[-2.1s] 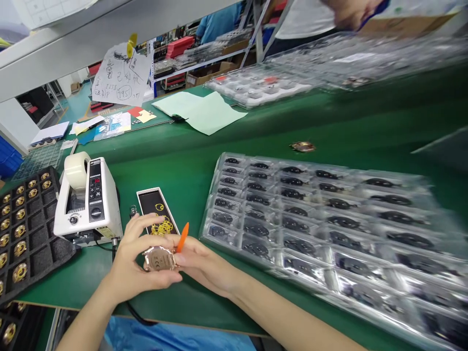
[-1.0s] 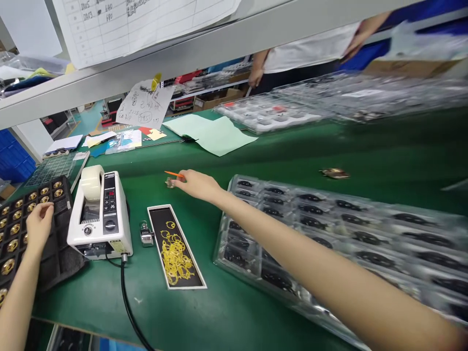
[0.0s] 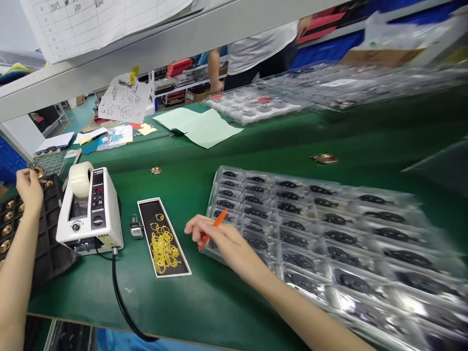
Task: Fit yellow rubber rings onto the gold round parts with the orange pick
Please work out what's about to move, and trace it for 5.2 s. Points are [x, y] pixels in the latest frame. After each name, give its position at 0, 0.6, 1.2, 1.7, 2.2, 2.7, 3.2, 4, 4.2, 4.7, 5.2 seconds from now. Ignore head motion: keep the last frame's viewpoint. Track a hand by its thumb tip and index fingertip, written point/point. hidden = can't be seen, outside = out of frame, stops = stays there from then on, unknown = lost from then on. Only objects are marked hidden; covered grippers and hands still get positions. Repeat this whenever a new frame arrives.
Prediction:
orange pick: [213, 229] [206, 251] [193, 283] [194, 284] [226, 256] [174, 272] [178, 261] [199, 239] [253, 224] [293, 213] [231, 231]
gold round watch case: [37, 173] [151, 235] [151, 236] [157, 243] [155, 251] [158, 248] [162, 255] [143, 232] [144, 235] [145, 239] [150, 240]
round metal case back: hidden hidden hidden hidden hidden hidden hidden hidden hidden [300, 198] [203, 223]
left hand: [39, 171]/[43, 167] [150, 236]/[152, 225] [150, 240]/[152, 226] [162, 248]/[161, 233] [168, 258]/[160, 251] [170, 263]/[166, 243] [166, 268]/[171, 244] [150, 242]/[143, 225] [150, 242]/[144, 227] [155, 247]/[149, 230] [156, 247]/[153, 230]
right hand: [192, 218]/[196, 244] [183, 244]/[173, 252] [172, 274]/[155, 271] [172, 264]/[159, 259] [199, 242]/[183, 241] [170, 253]/[166, 256] [175, 252]/[168, 254] [180, 244]/[188, 254] [224, 221]/[223, 226] [285, 219]/[295, 217] [212, 223]/[205, 227]

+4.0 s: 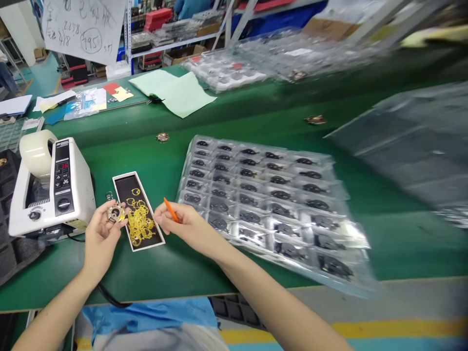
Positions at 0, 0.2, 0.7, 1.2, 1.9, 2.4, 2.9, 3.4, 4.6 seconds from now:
orange pick: [172, 211] [221, 190] [247, 175] [201, 199] [158, 211] [151, 219] [141, 228] [145, 217] [149, 245]
gold round watch case: [116, 214] [116, 215] [120, 219] [126, 220] [132, 220] [133, 222] [128, 222] [130, 223] [128, 231]
round metal case back: hidden hidden [254, 161] [176, 194] [135, 220] [134, 222] [129, 222] [130, 221] [128, 228]
left hand: [124, 220]/[116, 203] [124, 220]/[117, 205] [130, 225]/[122, 208] [130, 225]/[127, 208] [136, 230]/[135, 207] [139, 230]/[137, 208] [135, 223]/[132, 213] [135, 226]/[137, 224] [133, 230]/[134, 220]
right hand: [154, 218]/[161, 226] [195, 189]/[193, 194] [241, 181]/[247, 178] [184, 193]/[178, 198] [137, 217]/[139, 226] [140, 218]/[138, 225] [135, 221]/[137, 224] [133, 219]/[139, 227] [138, 227]/[129, 230]

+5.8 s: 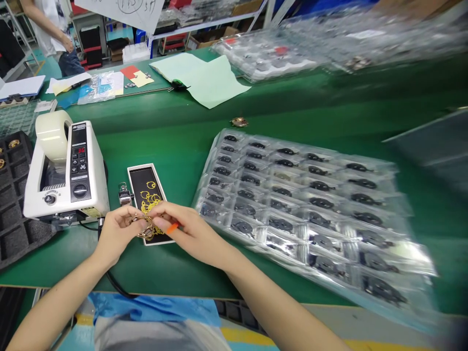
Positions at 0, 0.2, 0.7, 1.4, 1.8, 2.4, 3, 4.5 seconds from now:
orange pick: [173, 228] [170, 236] [171, 232] [173, 237] [170, 244] [170, 247] [170, 246] [179, 224]
left hand: [153, 220]/[145, 221] [155, 223]/[144, 223] [154, 224]/[144, 222] [150, 216]/[140, 219] [149, 218]/[140, 220] [146, 227]/[148, 216] [150, 225]/[144, 219] [152, 218]/[146, 228]
right hand: [154, 218]/[152, 225] [153, 223]/[154, 233] [153, 221]/[162, 236] [157, 219]/[157, 225] [154, 220]/[146, 220] [155, 225]/[147, 224] [153, 226]/[149, 225] [154, 214]/[167, 238]

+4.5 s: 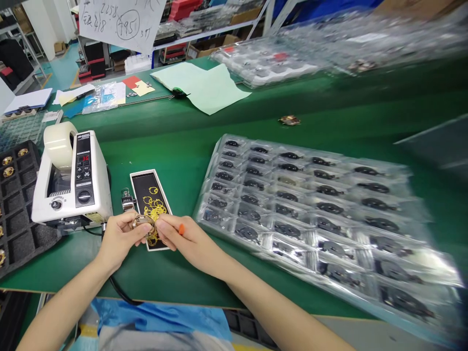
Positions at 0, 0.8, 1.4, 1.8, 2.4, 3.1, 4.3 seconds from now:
orange pick: [181, 229] [199, 218] [186, 209] [178, 207] [175, 209] [183, 218] [175, 148]
gold round watch case: [145, 224] [158, 217] [159, 215] [162, 217] [158, 219] [157, 231] [159, 146]
round metal case back: [145, 223] [158, 217] [159, 215] [162, 217] [158, 219] [157, 231] [159, 146]
piece of clear tape: hidden hidden [111, 221] [158, 215] [157, 219] [157, 231] hidden
left hand: [154, 223]/[148, 233] [80, 232]/[92, 228] [102, 221]/[101, 242] [158, 215]/[149, 232] [151, 217]/[145, 233] [163, 229]/[166, 225] [17, 174]/[8, 182]
right hand: [156, 219]/[170, 244] [163, 219]/[174, 232] [171, 214]/[167, 220] [171, 216]/[162, 219] [166, 216]/[164, 224] [171, 223]/[168, 231] [176, 150]/[178, 155]

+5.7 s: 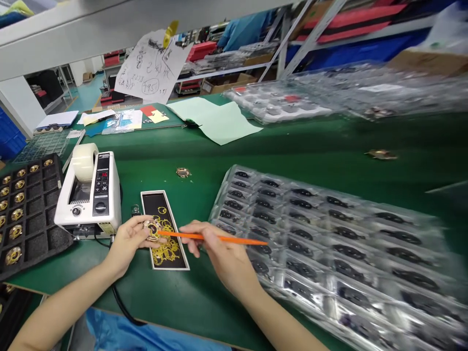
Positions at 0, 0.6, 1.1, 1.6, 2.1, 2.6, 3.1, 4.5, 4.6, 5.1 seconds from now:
orange pick: [214, 239] [197, 255] [208, 265] [186, 269] [228, 243] [223, 249] [221, 249] [176, 245] [178, 249] [183, 242]
gold round watch case: [153, 229] [145, 228] [149, 227] [153, 232] [157, 239] [158, 243] [159, 242] [160, 243] [159, 238] [149, 232]
left hand: [156, 226]/[155, 219] [146, 227]/[147, 211] [150, 228]/[149, 212] [158, 234]/[158, 219] [165, 249]/[160, 231] [168, 257]/[163, 237] [168, 252]/[163, 235] [161, 251]/[167, 231] [158, 246]/[162, 228] [156, 239]/[154, 226]
right hand: [202, 227]/[179, 234] [179, 250]/[162, 252] [180, 254]/[164, 249] [170, 254]/[156, 248] [201, 230]/[188, 231] [196, 234]/[182, 235] [195, 235]/[181, 236] [170, 243]/[165, 248] [168, 247]/[167, 253] [180, 245]/[178, 249]

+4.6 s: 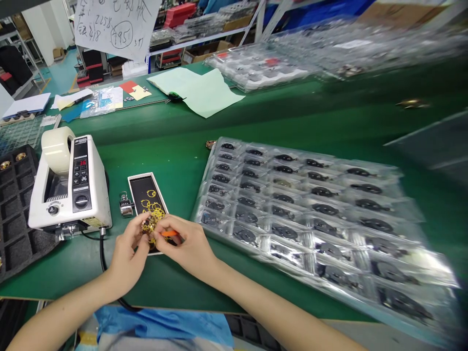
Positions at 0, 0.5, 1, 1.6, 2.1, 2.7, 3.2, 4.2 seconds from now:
orange pick: [169, 234] [173, 225] [322, 173] [270, 187] [168, 213] [167, 215] [158, 219] [171, 239]
gold round watch case: [149, 226] [138, 222] [135, 227] [140, 219] [145, 222] [148, 223] [142, 223] [145, 231]
round metal case back: hidden hidden [319, 183] [242, 182] [148, 222] [149, 223] [143, 222] [145, 228]
left hand: [149, 234]/[151, 214] [146, 228]/[143, 214] [149, 233]/[143, 219] [146, 226]/[141, 210] [153, 228]/[148, 210] [157, 231]/[152, 212] [153, 224]/[147, 215] [155, 226]/[144, 227]
right hand: [159, 233]/[159, 240] [171, 228]/[169, 233] [324, 178]/[322, 183] [244, 189]/[236, 194] [151, 219]/[153, 226] [154, 219]/[154, 227] [151, 221]/[156, 221] [154, 226]/[144, 227]

